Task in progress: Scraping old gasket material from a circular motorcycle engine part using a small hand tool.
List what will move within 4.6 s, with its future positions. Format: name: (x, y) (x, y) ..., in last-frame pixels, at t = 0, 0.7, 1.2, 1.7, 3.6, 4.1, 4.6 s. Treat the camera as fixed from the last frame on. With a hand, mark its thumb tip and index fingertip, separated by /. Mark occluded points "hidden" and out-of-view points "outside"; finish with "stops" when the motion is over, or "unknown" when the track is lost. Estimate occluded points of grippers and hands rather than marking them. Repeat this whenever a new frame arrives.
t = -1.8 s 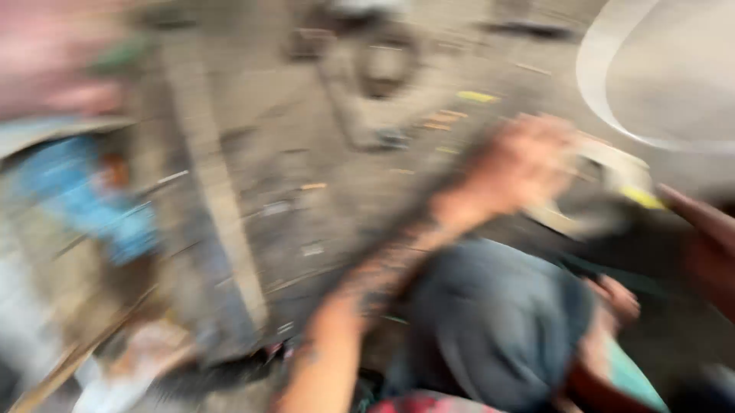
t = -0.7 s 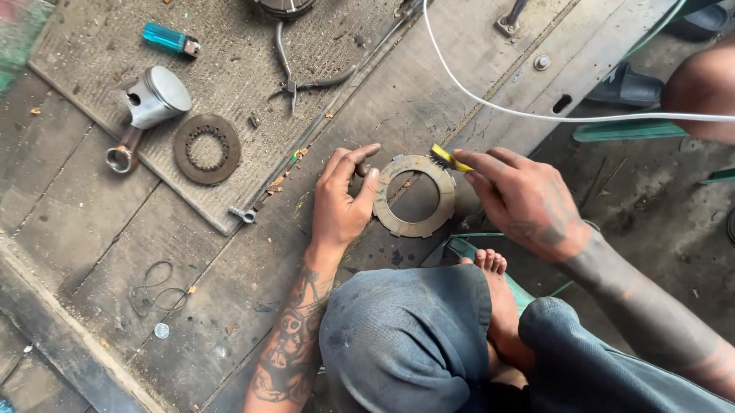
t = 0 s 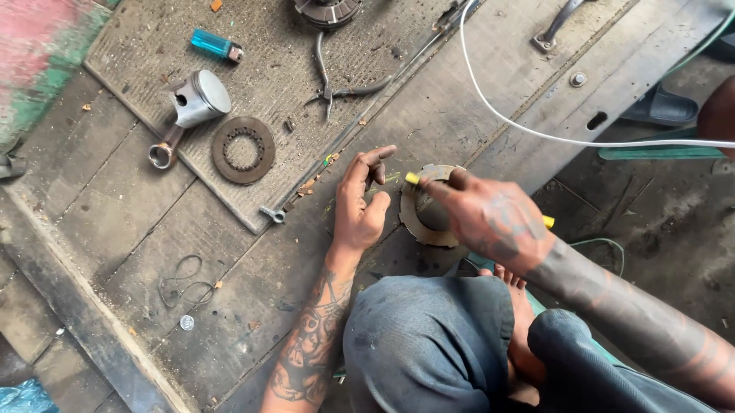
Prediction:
tan metal clutch plate ring: (436, 205) (436, 205) (436, 205) (436, 205) (434, 211) (428, 221) (416, 203)
yellow-handled wire brush: (480, 200) (464, 214) (463, 219) (462, 213) hidden hidden (499, 212)
left hand: (382, 196)/(394, 150) (386, 187)/(399, 162) (388, 183)/(400, 165) (390, 181)/(402, 164) (419, 187)/(422, 162) (426, 197)/(416, 178) (412, 192)/(416, 160)
right hand: (461, 204)/(434, 185) (445, 217)/(423, 212) (444, 222)/(422, 212) (439, 221)/(422, 217) unknown

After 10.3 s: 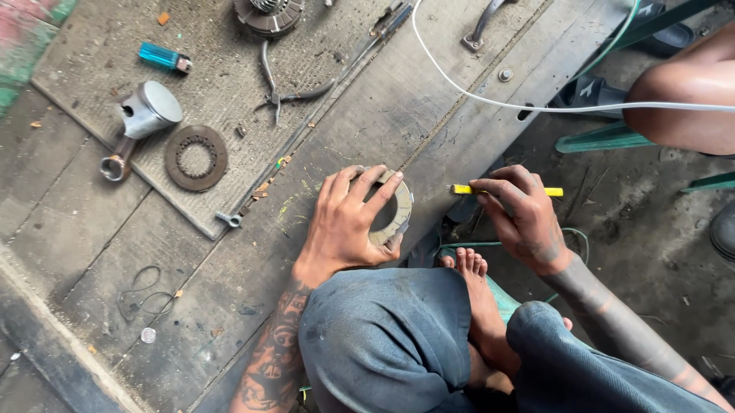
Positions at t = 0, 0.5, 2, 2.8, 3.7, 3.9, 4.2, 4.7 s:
tan metal clutch plate ring: (378, 208) (346, 185) (384, 201) (386, 206) (389, 210) (391, 211) (392, 214) (389, 199)
yellow-handled wire brush: (506, 190) (505, 188) (468, 190) (463, 177) (475, 150) (444, 172) (432, 175) (463, 161)
left hand: (400, 236)/(400, 175) (317, 176)/(320, 148) (361, 181)/(360, 146) (363, 182)/(353, 139) (366, 197)/(345, 141) (369, 200)/(351, 141) (371, 202)/(357, 142) (365, 191)/(340, 137)
right hand: (480, 196)/(472, 183) (479, 190)/(470, 181) (435, 208)/(427, 207) (433, 182)/(431, 186) (444, 147)/(439, 130) (410, 184)/(408, 160) (407, 178)/(416, 176) (433, 144)/(441, 161)

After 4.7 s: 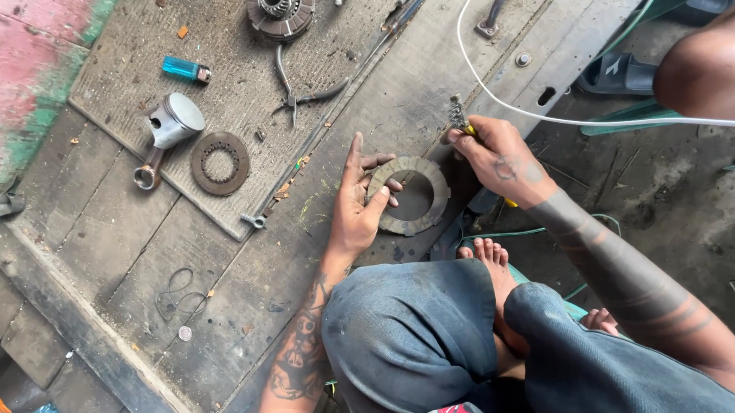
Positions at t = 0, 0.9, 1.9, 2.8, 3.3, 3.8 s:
tan metal clutch plate ring: (408, 195) (394, 192) stops
yellow-handled wire brush: (482, 153) (513, 205) (469, 240) (468, 222) (481, 220) (518, 175)
left hand: (384, 188)/(356, 136) (367, 176)/(370, 149) (365, 174)/(374, 152) (367, 175)/(375, 154) stops
right hand: (450, 137)/(459, 154) (498, 194)/(479, 160) (468, 245)/(431, 216) (462, 252)/(427, 208) (459, 224)/(440, 203) (485, 198)/(453, 177)

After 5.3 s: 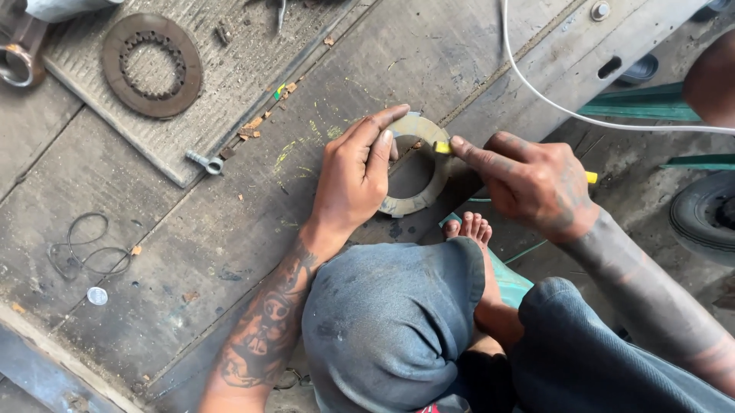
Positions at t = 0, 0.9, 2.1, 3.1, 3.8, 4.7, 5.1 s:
tan metal clutch plate ring: (405, 164) (429, 176) (420, 184) (418, 176) (414, 162) (416, 151) (406, 153)
yellow-handled wire brush: (516, 163) (498, 165) (511, 213) (504, 181) (494, 182) (507, 171) (518, 171)
left hand: (383, 129)/(406, 106) (412, 153)/(419, 106) (406, 153)/(416, 118) (407, 147)/(412, 117) (398, 149)/(402, 123) (401, 125)/(413, 98) (396, 127)/(408, 101)
right hand: (484, 182)/(447, 164) (462, 163)/(463, 161) (470, 215)/(448, 200) (460, 200)/(439, 184) (451, 195)/(447, 187) (480, 177)/(467, 165) (479, 171)/(465, 159)

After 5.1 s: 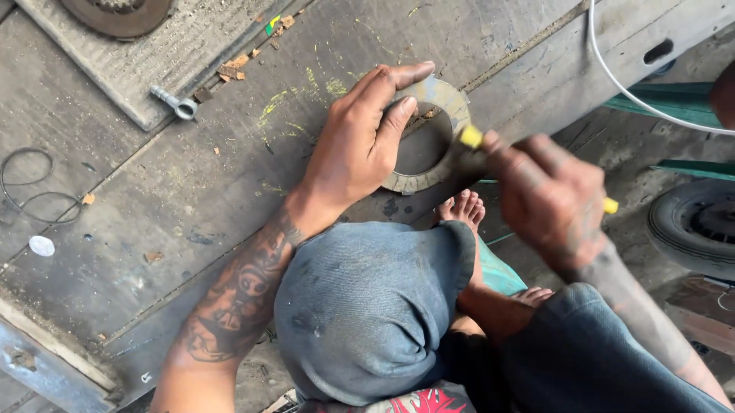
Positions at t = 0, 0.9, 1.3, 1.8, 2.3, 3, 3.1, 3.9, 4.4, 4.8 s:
tan metal clutch plate ring: (418, 135) (417, 144) (417, 148) (434, 163) (484, 133) (470, 125) stops
yellow-handled wire brush: (537, 171) (546, 170) (547, 168) (533, 158) (540, 172) (552, 198) (534, 204) (528, 183) (567, 160) (589, 184)
left hand: (411, 103)/(429, 71) (412, 106)/(430, 84) (413, 102)/(435, 83) (430, 118)/(454, 89) (435, 145)/(444, 63) (424, 127)/(442, 65) (421, 127)/(439, 66) (423, 126)/(440, 65) (436, 128)/(455, 60) (430, 129)/(448, 65)
right hand: (494, 165)/(480, 149) (485, 171)/(469, 166) (493, 187)/(477, 182) (488, 159)/(505, 120) (524, 137)/(516, 148) (506, 190)/(495, 183) (501, 192)/(487, 181) (492, 182)/(483, 178) (510, 169)/(507, 157) (536, 188)/(530, 181)

